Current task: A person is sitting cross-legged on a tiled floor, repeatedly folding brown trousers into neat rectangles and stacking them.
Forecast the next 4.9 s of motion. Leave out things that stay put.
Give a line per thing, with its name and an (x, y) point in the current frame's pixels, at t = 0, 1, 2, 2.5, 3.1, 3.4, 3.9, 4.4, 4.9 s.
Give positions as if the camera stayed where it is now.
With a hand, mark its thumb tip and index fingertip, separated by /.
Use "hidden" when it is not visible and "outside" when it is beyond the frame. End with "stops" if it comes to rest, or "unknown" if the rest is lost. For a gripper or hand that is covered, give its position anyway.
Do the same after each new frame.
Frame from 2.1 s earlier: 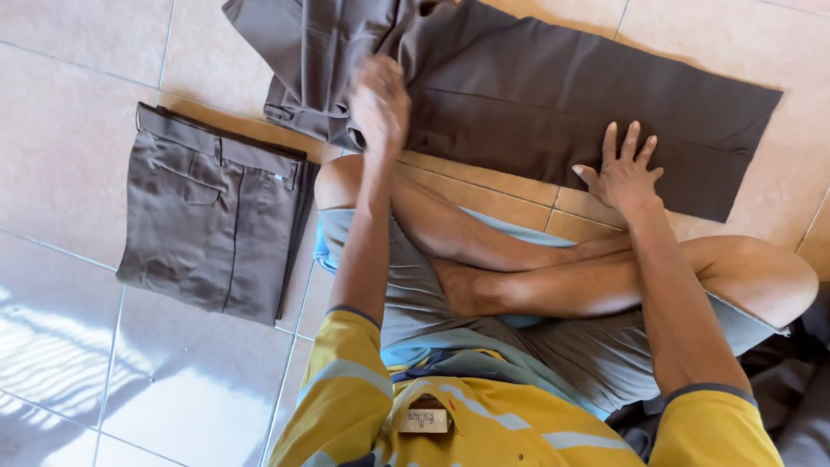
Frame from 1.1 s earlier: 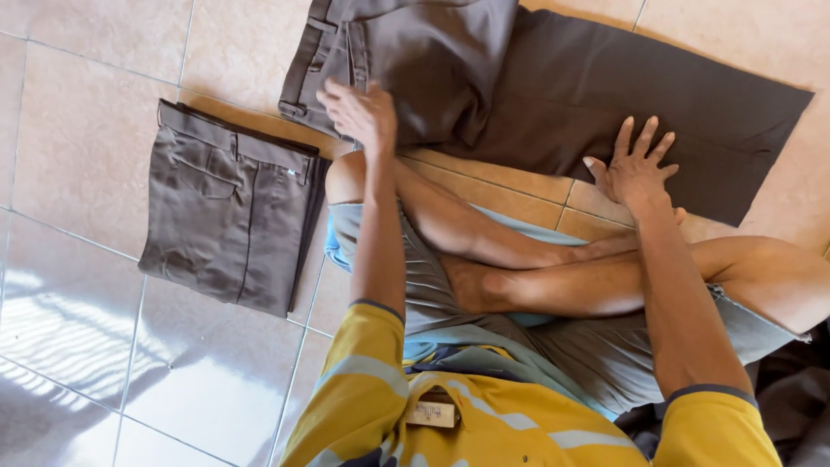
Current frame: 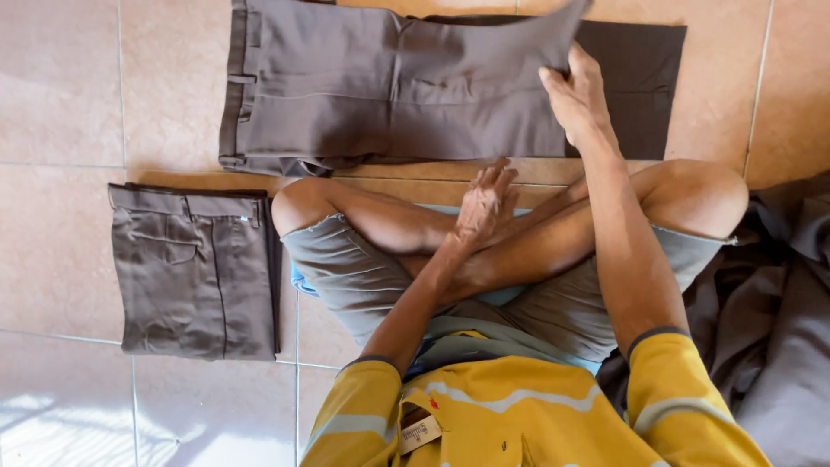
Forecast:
brown trousers: (434, 88) (439, 84) (431, 88) (432, 92) (443, 87) (369, 83) (370, 91) (441, 88) (438, 88)
left hand: (517, 189)/(515, 173) (434, 154)/(419, 149) (436, 139)/(431, 165) (471, 158)/(451, 157) (514, 187)/(504, 140) (520, 189)/(504, 155) (512, 192)/(508, 152) (490, 149)/(485, 144) (472, 122)/(466, 123)
right hand: (547, 70)/(545, 59) (647, 99)/(655, 94) (666, 96)/(681, 80) (670, 85)/(685, 76) (723, 7)/(753, 0) outside/(482, 6) (510, 103)/(520, 105) (636, 96)/(672, 70) (641, 89)/(655, 81)

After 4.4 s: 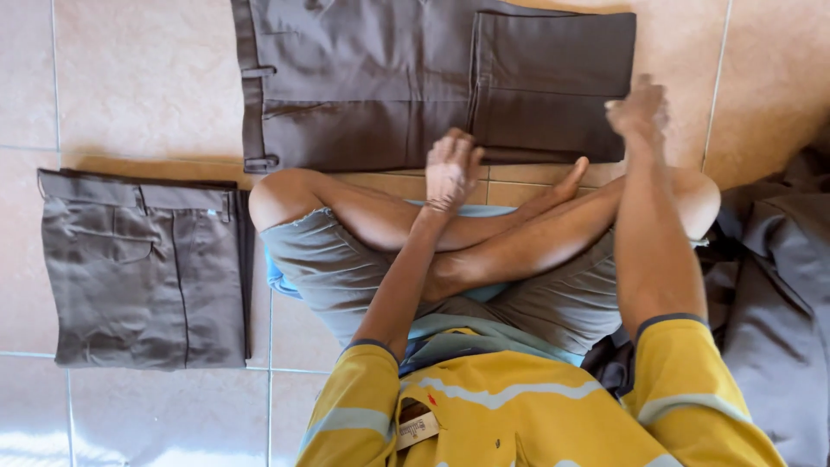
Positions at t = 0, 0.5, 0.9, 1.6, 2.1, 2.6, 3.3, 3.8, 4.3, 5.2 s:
brown trousers: (428, 84) (423, 84) (433, 81) (451, 87) (384, 85) (411, 78) (424, 83) (424, 78) (430, 78) (439, 77)
left hand: (478, 148)/(473, 143) (455, 121)/(449, 121) (455, 128)/(450, 126) (474, 146)/(457, 132) (452, 155)/(463, 136) (467, 155)/(481, 159) (337, 112)/(319, 119) (345, 74)/(330, 71) unknown
right hand: (610, 104)/(642, 81) (614, 97)/(626, 91) (626, 87)/(625, 87) (664, 60)/(679, 67) (352, 30)/(361, 34) (496, 100)/(511, 95) (497, 97)/(514, 105) (499, 100)/(513, 108) (526, 89)/(502, 100) (491, 115)/(498, 120)

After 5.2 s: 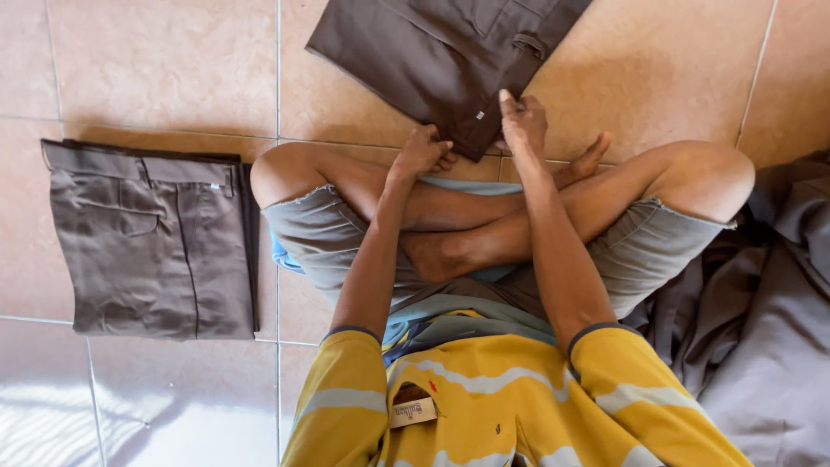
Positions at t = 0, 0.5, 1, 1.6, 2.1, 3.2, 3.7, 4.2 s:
brown trousers: (447, 54) (473, 53) (481, 52) (474, 22) (474, 28) (414, 33) (431, 34) (425, 33)
left hand: (453, 144)/(448, 142) (372, 98)/(357, 108) (420, 149)/(409, 156) outside outside (423, 98)/(387, 75) (448, 127)/(440, 121) (478, 141)/(436, 95)
right hand: (503, 97)/(510, 102) (522, 92)/(537, 58) (489, 106)/(493, 86) (439, 161)/(428, 150) (445, 163)/(426, 150) (443, 133)/(462, 129) (491, 116)/(493, 112) (490, 67)/(502, 49)

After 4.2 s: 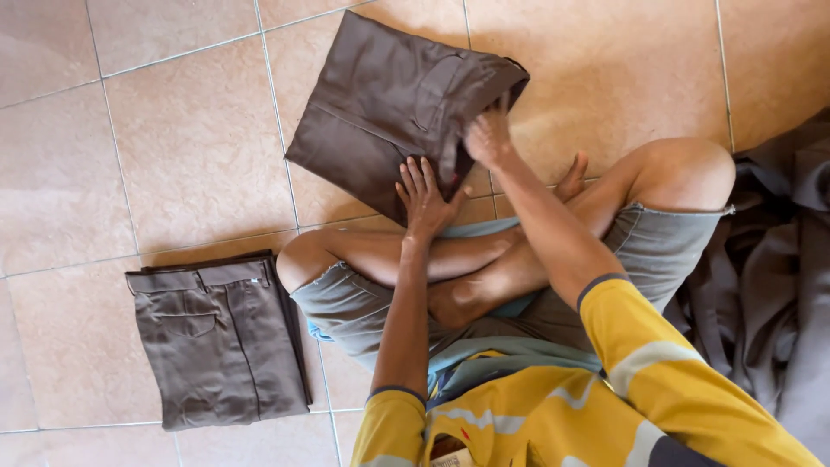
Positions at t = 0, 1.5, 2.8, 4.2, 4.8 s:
brown trousers: (399, 114) (422, 113) (421, 125) (397, 114) (142, 323)
left hand: (469, 189)/(423, 159) (399, 156)/(362, 131) (410, 165)/(359, 140) (316, 163)/(304, 161) (88, 421)/(86, 438)
right hand: (464, 124)/(471, 105) (488, 147)/(509, 134) (464, 134)/(488, 98) (448, 81)/(459, 70) (112, 237)/(101, 223)

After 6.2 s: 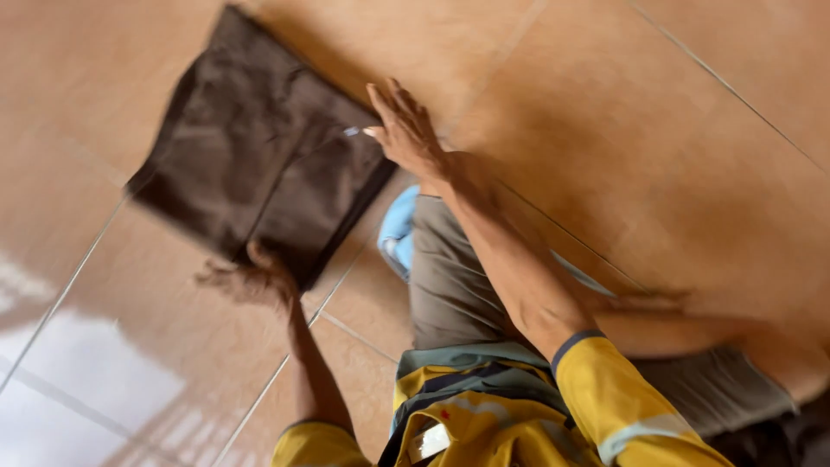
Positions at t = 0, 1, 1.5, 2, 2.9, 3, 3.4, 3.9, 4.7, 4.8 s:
brown trousers: (266, 149) hidden hidden hidden hidden hidden hidden (301, 175) stops
brown trousers: hidden outside outside outside outside outside outside (799, 235) (721, 186) (765, 194)
left hand: (251, 239)/(204, 268) outside outside outside/(820, 442) outside outside outside (636, 126)/(625, 119) (599, 180)/(610, 158) (627, 153)/(636, 133)
right hand: (369, 128)/(375, 85) outside outside outside (761, 366)/outside (754, 363)/(820, 368) outside (698, 234)/(705, 215) (675, 226)/(695, 222) (696, 224)/(725, 219)

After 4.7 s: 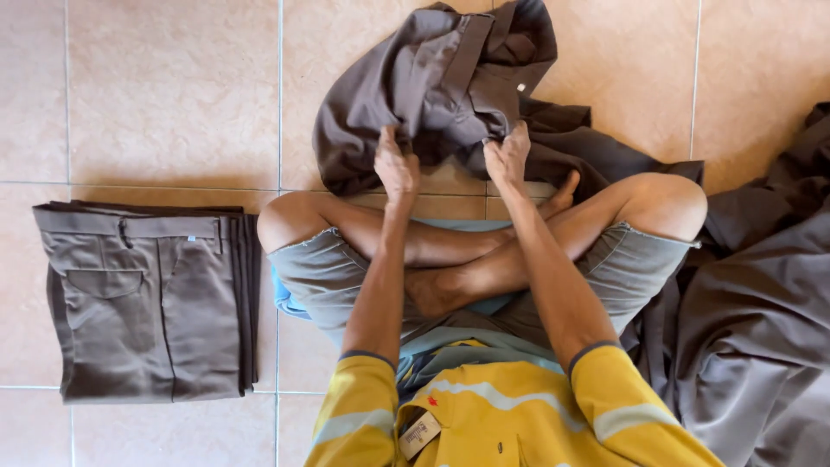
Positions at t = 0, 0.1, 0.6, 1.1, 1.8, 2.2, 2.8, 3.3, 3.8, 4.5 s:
brown trousers: (447, 104) (445, 101) (431, 148) (431, 152) (431, 155) (459, 143) (461, 125) (477, 122) (475, 125) (492, 124)
left hand: (403, 146)/(394, 125) (383, 120)/(373, 101) (389, 157)/(344, 145) (411, 168)/(385, 162) (377, 173)/(373, 149) (434, 201)/(376, 164) (384, 147)/(340, 105) (511, 104)/(480, 84) (444, 152)/(427, 118) (484, 153)/(494, 151)
right hand: (494, 141)/(506, 126) (477, 139)/(496, 119) (438, 209)/(440, 199) (468, 180)/(477, 138) (485, 141)/(494, 125) (547, 132)/(601, 89) (503, 137)/(508, 135) (491, 140)/(492, 148) (520, 140)/(532, 155) (523, 174)/(548, 169)

